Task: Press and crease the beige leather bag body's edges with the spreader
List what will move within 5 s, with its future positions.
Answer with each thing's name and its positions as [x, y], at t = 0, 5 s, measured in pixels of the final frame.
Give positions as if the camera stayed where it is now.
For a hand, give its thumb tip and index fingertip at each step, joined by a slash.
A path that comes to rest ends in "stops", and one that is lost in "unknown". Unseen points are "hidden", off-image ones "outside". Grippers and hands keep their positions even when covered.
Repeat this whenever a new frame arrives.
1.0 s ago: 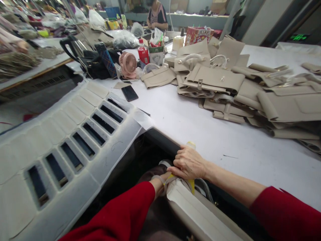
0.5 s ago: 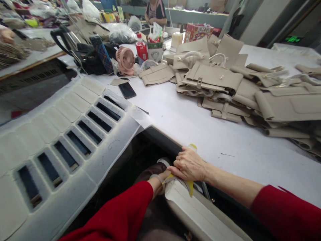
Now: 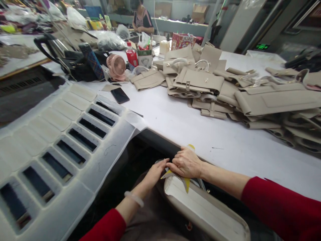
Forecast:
yellow spreader: [184, 171] [165, 209]
left hand: [168, 160]/[171, 160] [171, 156]/[179, 158]
right hand: [167, 164]/[177, 167] [169, 195]/[155, 193]

